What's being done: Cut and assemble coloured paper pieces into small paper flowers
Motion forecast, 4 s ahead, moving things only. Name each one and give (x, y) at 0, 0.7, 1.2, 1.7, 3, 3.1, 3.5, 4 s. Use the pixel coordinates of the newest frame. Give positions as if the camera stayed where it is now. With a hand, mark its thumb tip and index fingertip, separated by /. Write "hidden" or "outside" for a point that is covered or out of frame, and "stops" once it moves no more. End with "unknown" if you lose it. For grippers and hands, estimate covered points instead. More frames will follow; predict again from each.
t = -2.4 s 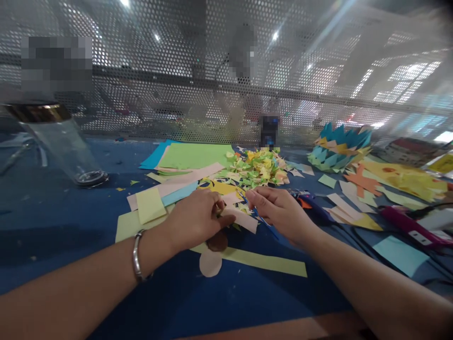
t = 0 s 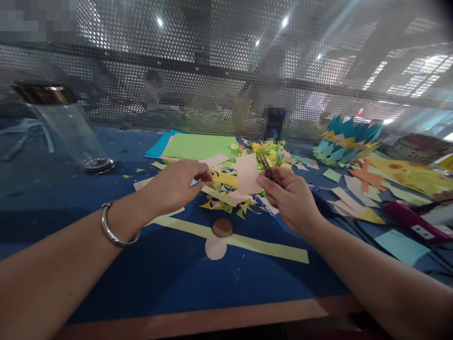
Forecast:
small metal scissors: (269, 171) (267, 181) (264, 176) (261, 184) (248, 188) (251, 187) (250, 185) (255, 178)
pale pink paper scrap: (248, 175) (245, 186) (250, 188) hidden hidden hidden hidden hidden
brown round disc: hidden hidden (202, 156) (242, 188) (237, 196) (238, 192) (232, 198) (236, 191)
pale yellow paper piece: hidden hidden hidden hidden (224, 199) (225, 200) (226, 195) (229, 180)
left hand: (206, 184)/(210, 185) (212, 189)/(206, 183) (209, 161)/(201, 157) (200, 179)/(196, 175) (217, 174)/(215, 163) (218, 174)/(215, 164) (218, 174)/(214, 163) (242, 192)/(243, 186)
right hand: (257, 177)/(261, 183) (254, 183)/(263, 191) (253, 181)/(260, 188) (248, 186)/(256, 195) (239, 194)/(245, 202) (240, 191)/(246, 198) (239, 191)/(246, 197) (244, 188)/(249, 190)

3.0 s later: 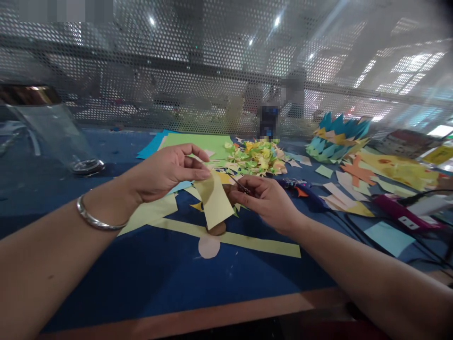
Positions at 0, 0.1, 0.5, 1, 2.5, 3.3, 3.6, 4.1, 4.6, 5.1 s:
small metal scissors: (241, 187) (243, 186) (242, 184) (247, 176) (241, 195) (241, 194) (241, 194) (243, 181) (246, 179) (245, 175)
brown round disc: (230, 195) (231, 191) (225, 197) (228, 190) (223, 195) (223, 195) (225, 194) (227, 192) (228, 189) (220, 177)
pale yellow paper piece: (214, 198) (215, 199) (217, 194) (219, 179) (217, 173) (216, 171) (217, 173) (223, 172) (226, 168) (217, 155)
left hand: (209, 174)/(207, 163) (210, 174)/(207, 164) (210, 174)/(206, 163) (234, 190)/(236, 185) (225, 174)/(223, 188) (226, 175)/(224, 187) (229, 189)/(233, 186) (236, 197)/(232, 168) (236, 189)/(234, 183) (231, 177)/(225, 178)
right hand: (231, 193)/(238, 200) (233, 190)/(239, 197) (231, 190)/(238, 196) (236, 187)/(241, 189) (228, 207)/(228, 184) (228, 207)/(227, 184) (229, 207)/(228, 183) (236, 191)/(238, 186) (238, 188)/(242, 187) (248, 176)/(247, 190)

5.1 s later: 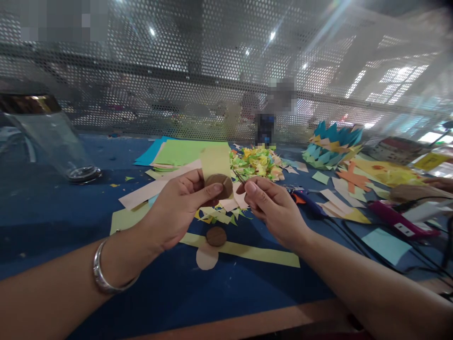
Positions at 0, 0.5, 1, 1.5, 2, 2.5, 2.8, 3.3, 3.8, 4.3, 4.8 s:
small metal scissors: (243, 183) (240, 189) (240, 190) (240, 192) (239, 191) (240, 193) (239, 192) (238, 192) (237, 189) (237, 194) (237, 193)
brown round disc: (219, 186) (224, 192) (223, 192) (222, 194) (220, 195) (219, 195) (218, 195) (216, 193) (210, 186) (219, 197) (218, 197)
pale yellow paper piece: (216, 164) (223, 171) (226, 171) (229, 173) (233, 175) (235, 176) (237, 178) (238, 179) (230, 169) (243, 183) (244, 182)
left hand: (229, 186)/(224, 187) (231, 192)/(227, 190) (230, 194)/(229, 188) (230, 194)/(230, 191) (229, 196)/(227, 196) (228, 196)/(226, 194) (227, 197)/(227, 193) (227, 197)/(228, 191) (223, 189)/(221, 187) (232, 201)/(229, 200) (231, 203)/(227, 198)
right hand: (247, 185)/(245, 198) (242, 191)/(242, 203) (242, 192)/(242, 204) (240, 193)/(241, 204) (240, 195)/(242, 205) (240, 195)/(242, 207) (239, 194)/(242, 206) (239, 193)/(245, 206) (241, 191)/(243, 205) (238, 194)/(243, 210) (238, 195)/(244, 211)

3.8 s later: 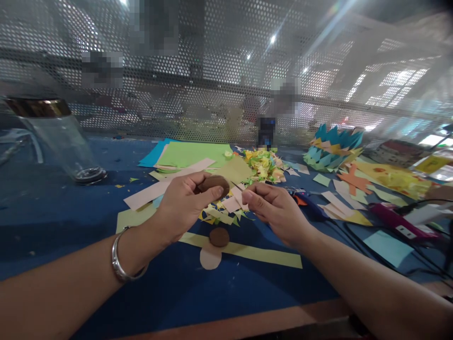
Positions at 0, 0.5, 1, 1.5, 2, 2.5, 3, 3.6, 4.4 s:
small metal scissors: (241, 190) (240, 195) (240, 194) (240, 194) (239, 195) (239, 197) (238, 198) (239, 192) (246, 198)
brown round disc: (214, 187) (222, 198) (222, 198) (223, 197) (221, 198) (221, 200) (220, 201) (219, 198) (227, 211)
pale yellow paper piece: (234, 171) (246, 184) (247, 184) (247, 180) (245, 182) (243, 183) (241, 184) hidden hidden
left hand: (227, 190)/(225, 188) (235, 202)/(233, 201) (234, 204)/(230, 199) (233, 203)/(233, 197) (232, 206)/(235, 204) (230, 208)/(234, 208) (227, 211)/(233, 208) (228, 206)/(231, 204) (235, 220)/(233, 210)
right hand: (244, 192)/(246, 206) (241, 195)/(247, 211) (241, 196)/(247, 211) (242, 195)/(248, 210) (240, 199)/(248, 213) (239, 200)/(247, 213) (237, 203)/(246, 214) (239, 194)/(245, 205) (235, 210)/(242, 210)

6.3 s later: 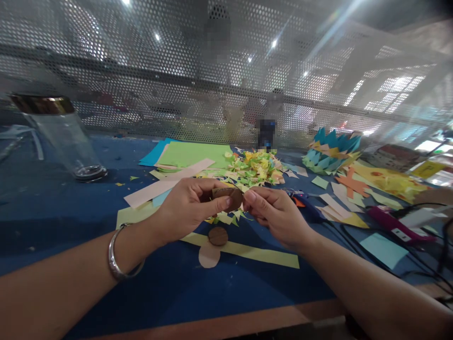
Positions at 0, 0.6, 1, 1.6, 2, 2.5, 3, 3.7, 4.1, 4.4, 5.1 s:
small metal scissors: (244, 194) (244, 193) (245, 193) (243, 194) (243, 194) (243, 193) (243, 193) (247, 198) (248, 188) (242, 175) (236, 187)
brown round disc: (228, 198) (228, 197) (228, 198) (226, 198) (226, 198) (225, 198) (224, 198) (227, 210) (226, 198) (225, 188) (223, 188)
left hand: (235, 203)/(237, 202) (235, 201)/(237, 202) (234, 202)/(239, 201) (232, 202)/(238, 204) (232, 202)/(238, 202) (230, 202)/(233, 206) (230, 202)/(233, 206) (237, 214)/(234, 209) (239, 196)/(234, 202) (233, 184)/(234, 186) (230, 185)/(231, 189)
right hand: (246, 192)/(248, 213) (247, 191)/(249, 214) (247, 192)/(249, 214) (247, 194)/(251, 216) (246, 193)/(251, 216) (245, 193)/(251, 216) (245, 191)/(251, 213) (233, 205)/(242, 209) (235, 195)/(241, 200) (240, 177)/(241, 190) (237, 186)/(245, 204)

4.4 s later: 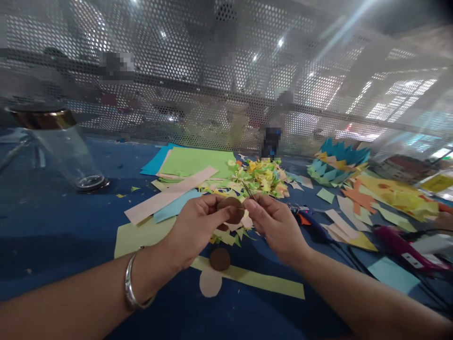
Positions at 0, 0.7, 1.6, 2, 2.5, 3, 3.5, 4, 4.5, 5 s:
small metal scissors: (249, 196) (243, 208) (246, 210) (248, 212) (247, 214) (245, 215) (245, 216) (243, 217) (247, 212) (255, 211)
brown round disc: (231, 211) (229, 210) (232, 212) (232, 215) (231, 218) (231, 220) (229, 221) (227, 223) (224, 220) (220, 229)
left hand: (240, 208)/(241, 209) (237, 208)/(237, 211) (240, 211)/(240, 213) (240, 214)/(241, 216) (240, 218)/(240, 221) (240, 223)/(240, 226) (238, 223)/(241, 227) (234, 226)/(239, 231) (232, 228)/(237, 223) (229, 235)/(231, 215)
right hand: (247, 200)/(247, 212) (243, 208)/(251, 227) (247, 211)/(254, 229) (249, 212)/(257, 231) (249, 215)/(257, 232) (247, 218)/(257, 234) (247, 219)/(260, 235) (246, 220)/(258, 236) (248, 214)/(259, 230) (247, 215)/(264, 226)

